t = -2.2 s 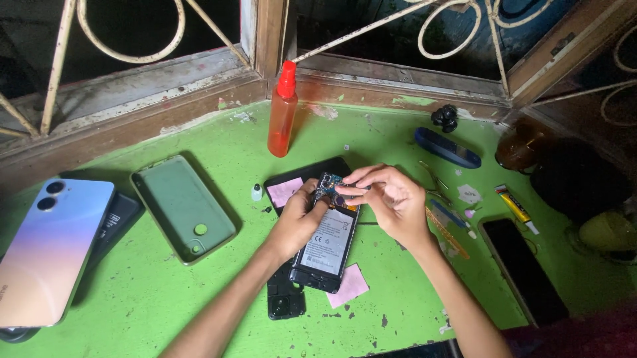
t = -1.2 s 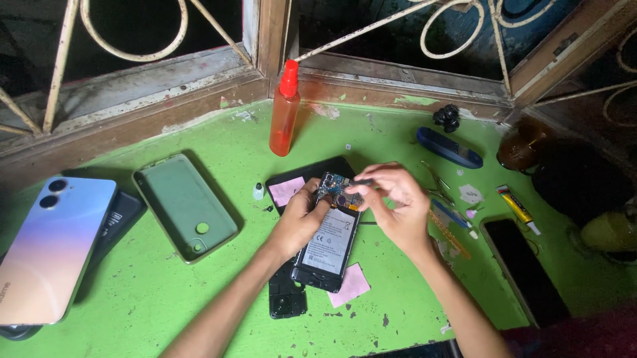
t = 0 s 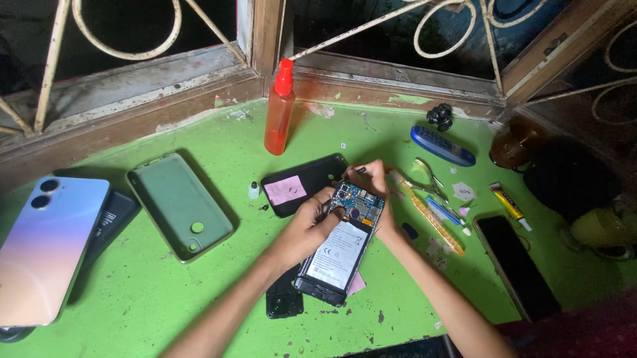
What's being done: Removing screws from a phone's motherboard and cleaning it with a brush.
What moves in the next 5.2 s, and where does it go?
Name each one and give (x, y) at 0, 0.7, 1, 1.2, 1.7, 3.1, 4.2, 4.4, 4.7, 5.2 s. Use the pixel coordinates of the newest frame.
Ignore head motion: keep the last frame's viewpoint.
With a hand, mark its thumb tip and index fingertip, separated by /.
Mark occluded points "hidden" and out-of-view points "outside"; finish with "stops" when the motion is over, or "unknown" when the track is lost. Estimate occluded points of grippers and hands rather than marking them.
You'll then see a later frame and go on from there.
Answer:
small precision screwdriver: (356, 172) (395, 156) (368, 187) (368, 190) (365, 194) (345, 199) (354, 199) (352, 196) (352, 194) (348, 198)
right hand: (350, 171)/(356, 172) (401, 151)/(401, 150) (371, 187)/(378, 183) (371, 190)/(376, 186) (363, 193)/(367, 189) (365, 201)/(355, 194) (362, 201)/(364, 192) (360, 198)/(356, 186) (363, 199)/(353, 182) (350, 208)/(347, 191)

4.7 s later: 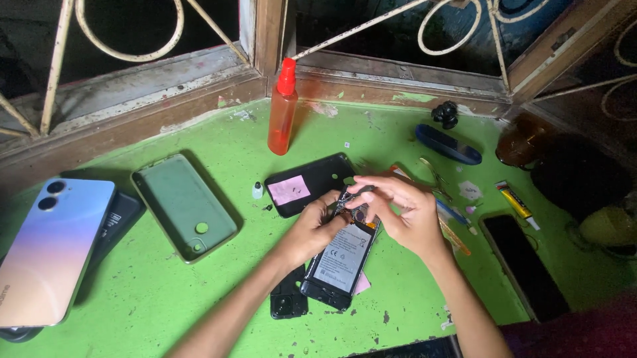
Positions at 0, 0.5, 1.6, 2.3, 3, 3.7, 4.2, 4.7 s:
small precision screwdriver: (355, 194) (352, 198) (361, 196) (363, 170) (357, 171) (360, 170) (374, 192) (369, 198)
right hand: (367, 199)/(356, 181) (354, 208)/(350, 190) (372, 199)/(361, 180) (370, 164)/(370, 162) (355, 167)/(357, 167) (361, 165)/(363, 165) (378, 190)/(382, 185) (368, 200)/(375, 192)

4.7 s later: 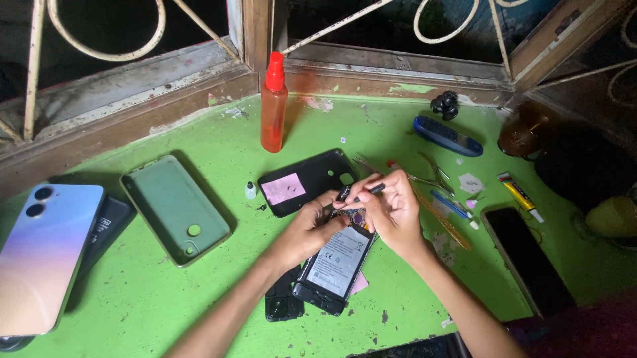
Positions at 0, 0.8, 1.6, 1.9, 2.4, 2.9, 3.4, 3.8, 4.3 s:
small precision screwdriver: (364, 194) (352, 206) (358, 208) (350, 207) stops
right hand: (362, 196)/(370, 188) (356, 214)/(345, 202) (358, 217)/(359, 204) (362, 211)/(352, 205) (361, 216)/(353, 209) (362, 211)/(352, 204) (362, 218)/(356, 206) (367, 211)/(356, 208) (364, 211)/(353, 203)

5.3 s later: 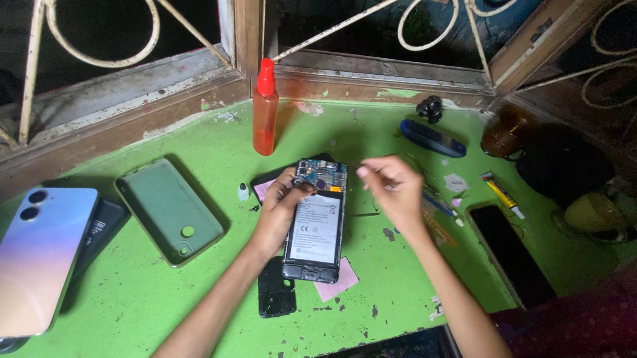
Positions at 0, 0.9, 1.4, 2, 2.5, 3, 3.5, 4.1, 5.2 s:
opened smartphone with exposed battery and motherboard: (316, 221) (330, 225) (331, 227) (334, 230) stops
left hand: (311, 190)/(314, 178) (325, 199)/(331, 175) (321, 198)/(331, 177) (325, 202)/(334, 185) (322, 200)/(340, 181) (327, 208)/(341, 182) (315, 212)/(332, 187) (325, 211)/(341, 191) (323, 207)/(336, 189)
right hand: (363, 172)/(367, 163) (333, 200)/(334, 180) (335, 206)/(335, 187) (335, 208)/(337, 189) (335, 208)/(337, 170) stops

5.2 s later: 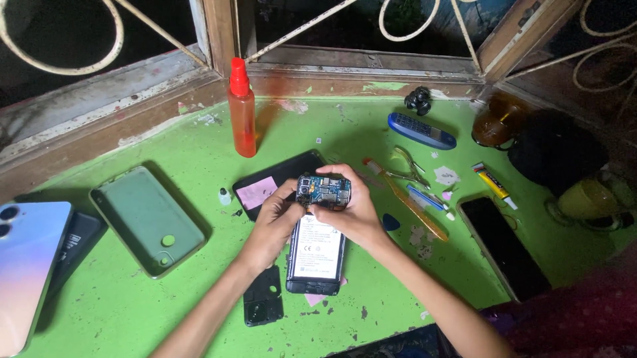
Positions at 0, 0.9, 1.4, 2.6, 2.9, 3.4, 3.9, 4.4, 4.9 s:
opened smartphone with exposed battery and motherboard: (317, 235) (306, 220) (305, 222) (309, 226) (309, 228) (310, 230) (302, 219) (308, 233) (310, 233)
black plastic motherboard cover: (263, 296) (263, 296) (262, 310) (315, 189) (325, 175) (323, 175) (371, 138) (314, 186) (315, 188)
left hand: (304, 210)/(317, 191) (290, 192)/(297, 183) (290, 192)/(297, 180) (294, 201)/(301, 187) (295, 203)/(305, 186) (297, 203)/(307, 185) (280, 199)/(291, 182) (299, 204)/(311, 184) (297, 204)/(309, 186)
right hand: (315, 213)/(318, 172) (284, 302)/(266, 304) (286, 312)/(251, 305) (334, 215)/(336, 184) (340, 198)/(345, 167) (334, 197)/(340, 168) (376, 161)/(391, 140) (327, 205)/(328, 178) (329, 209)/(327, 187)

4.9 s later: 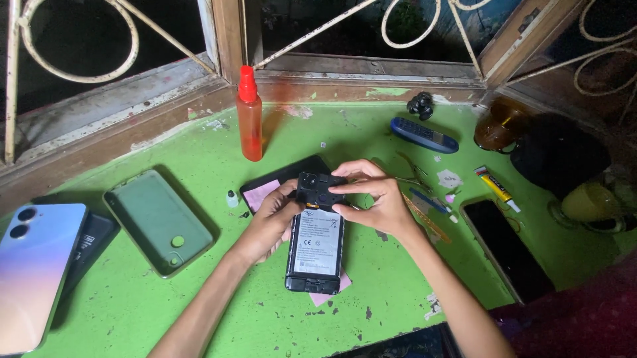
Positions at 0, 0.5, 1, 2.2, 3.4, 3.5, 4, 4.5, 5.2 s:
black plastic motherboard cover: (321, 190) (324, 193) (325, 193) (327, 190) (351, 171) (334, 185) (320, 197) (317, 202) (330, 179)
left hand: (304, 206)/(315, 188) (302, 205)/(314, 189) (303, 205)/(313, 188) (308, 207)/(316, 185) (308, 211)/(314, 187) (309, 213)/(312, 188) (312, 214)/(322, 205) (312, 218)/(323, 214) (307, 211)/(322, 196)
right hand: (335, 210)/(333, 190) (338, 214)/(335, 202) (340, 214)/(336, 201) (342, 211)/(342, 191) (363, 193)/(367, 156) (347, 212)/(360, 163) (330, 223)/(355, 181) (328, 225)/(354, 185) (342, 205)/(359, 168)

